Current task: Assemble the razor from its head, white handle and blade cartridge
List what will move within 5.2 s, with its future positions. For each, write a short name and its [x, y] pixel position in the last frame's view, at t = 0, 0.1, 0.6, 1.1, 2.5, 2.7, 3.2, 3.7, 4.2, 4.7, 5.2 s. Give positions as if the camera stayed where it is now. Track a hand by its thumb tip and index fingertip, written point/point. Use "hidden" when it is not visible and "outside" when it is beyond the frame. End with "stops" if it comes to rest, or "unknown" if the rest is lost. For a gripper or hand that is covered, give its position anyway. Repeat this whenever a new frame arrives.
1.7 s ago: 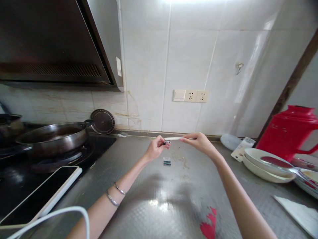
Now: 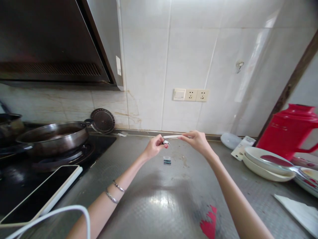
white toothbrush: [181, 137] [180, 139] [181, 138] [181, 138] [183, 136] [183, 138] [184, 138] [184, 132] [182, 131] [179, 132] [175, 139]
left hand: [169, 145]/[162, 144] [169, 145]/[163, 144] [169, 145]/[162, 143] [169, 146]/[163, 144] [171, 145]/[164, 144] [171, 145]/[164, 143] [172, 146]/[165, 144] [170, 143]/[164, 142] [165, 140]/[166, 141] [165, 139]/[167, 140] [163, 137]/[163, 138]
right hand: [179, 138]/[179, 139] [179, 139]/[179, 140] [181, 139]/[181, 141] [181, 139]/[180, 140] [182, 138]/[181, 140] [182, 139]/[181, 141] [183, 139]/[182, 141] [185, 133]/[183, 135] [183, 133]/[182, 137] [178, 134]/[175, 128] [175, 140]/[170, 134]

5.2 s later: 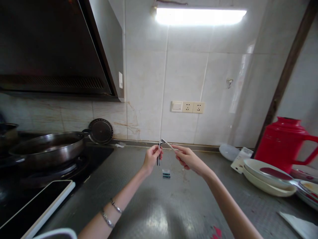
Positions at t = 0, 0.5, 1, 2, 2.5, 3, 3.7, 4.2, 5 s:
black and white razor handle: [158, 154] [158, 155] [158, 156] [161, 158] [162, 159] [161, 160] [160, 157] [161, 157] [164, 162]
white toothbrush: [174, 151] [176, 151] [177, 151] [176, 150] [174, 152] [172, 154] [181, 147] [182, 149] [182, 150]
left hand: [162, 149]/[162, 149] [163, 150]/[162, 150] [163, 150]/[162, 151] [164, 149]/[164, 151] [164, 150]/[165, 151] [164, 150]/[165, 152] [165, 150]/[165, 151] [166, 150]/[165, 151] [169, 154]/[169, 156]
right hand: [175, 152]/[170, 145] [176, 154]/[170, 148] [176, 154]/[171, 147] [175, 153]/[170, 146] [175, 154]/[170, 147] [175, 155]/[169, 149] [179, 147]/[180, 152] [179, 149]/[180, 155] [180, 151]/[180, 155]

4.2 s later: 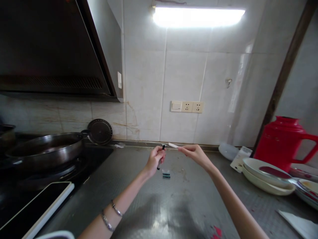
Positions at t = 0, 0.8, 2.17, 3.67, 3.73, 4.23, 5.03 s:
white toothbrush: [181, 149] [181, 150] [189, 147] [184, 151] [184, 151] [187, 150] [189, 146]
left hand: [165, 151]/[165, 151] [169, 155]/[169, 156] [165, 151]/[166, 153] [169, 156]/[166, 160] [169, 155]/[165, 159] [168, 155]/[164, 159] [163, 148]/[161, 152]
right hand: [179, 149]/[180, 155] [179, 151]/[180, 155] [186, 148]/[184, 149] [182, 153]/[182, 154] unknown

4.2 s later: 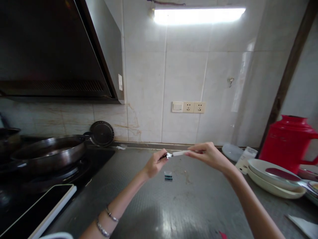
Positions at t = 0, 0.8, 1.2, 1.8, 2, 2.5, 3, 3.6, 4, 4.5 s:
black and white razor handle: [164, 157] [159, 155] [162, 157] [164, 157] [165, 156] [165, 158] [163, 162] [163, 168] [164, 172] [164, 174]
white toothbrush: [189, 152] [191, 148] [174, 171] [176, 175] [174, 186] [178, 185] [186, 159] [179, 149] [178, 152] [175, 157]
left hand: [170, 157]/[166, 161] [164, 149]/[163, 154] [167, 153]/[166, 157] [170, 156]/[169, 159] [170, 156]/[169, 159] [171, 156]/[169, 160] [170, 154]/[166, 156] [171, 160]/[167, 161] [173, 165]/[168, 165] [174, 169]/[169, 168]
right hand: [187, 153]/[188, 157] [187, 141]/[183, 145] [169, 160]/[169, 168] [172, 162]/[174, 174] [171, 167]/[172, 178] [174, 167]/[173, 176] [186, 154]/[179, 154] [174, 148]/[179, 156] [173, 151]/[179, 160] [172, 155]/[178, 162]

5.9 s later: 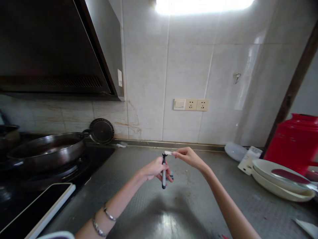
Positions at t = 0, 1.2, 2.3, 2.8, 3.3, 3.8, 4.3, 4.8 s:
black and white razor handle: [164, 171] [164, 165] [163, 166] [162, 160] [161, 159] [162, 157] stops
white toothbrush: [178, 155] [181, 151] [170, 182] [170, 189] [174, 184] [171, 198] [170, 198] [177, 195]
left hand: [171, 167]/[168, 166] [172, 163]/[169, 162] [172, 161]/[170, 160] [169, 158]/[168, 156] [168, 158]/[166, 156] [169, 159]/[167, 160] [169, 161]/[172, 160] [166, 160]/[172, 160]
right hand: [174, 153]/[177, 160] [178, 148]/[181, 157] [168, 158]/[167, 166] [168, 162]/[167, 171] [171, 160]/[171, 169] [167, 173]/[165, 183] [166, 173]/[165, 182] [172, 172]/[169, 180]

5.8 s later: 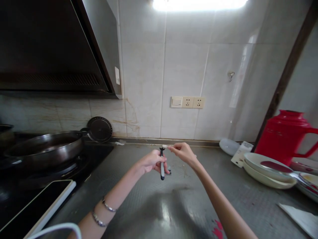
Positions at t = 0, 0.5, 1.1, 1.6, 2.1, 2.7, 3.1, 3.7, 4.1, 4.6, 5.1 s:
black and white razor handle: [162, 164] [163, 168] [163, 167] [160, 162] [156, 156] [154, 156] [157, 158] [161, 160] stops
white toothbrush: [177, 150] [176, 153] [184, 148] [185, 147] [178, 160] [163, 189] stops
left hand: [170, 159]/[165, 158] [171, 165]/[167, 163] [171, 165]/[167, 162] [168, 158]/[164, 157] [162, 152]/[159, 151] [162, 152]/[159, 151] [164, 155]/[161, 154] [170, 159]/[168, 157] stops
right hand: [168, 146]/[172, 154] [169, 150]/[173, 157] [173, 148]/[180, 155] [181, 146]/[184, 152] [171, 150]/[174, 160] [161, 175]/[161, 177] [160, 174]/[161, 175] [169, 169]/[168, 169] stops

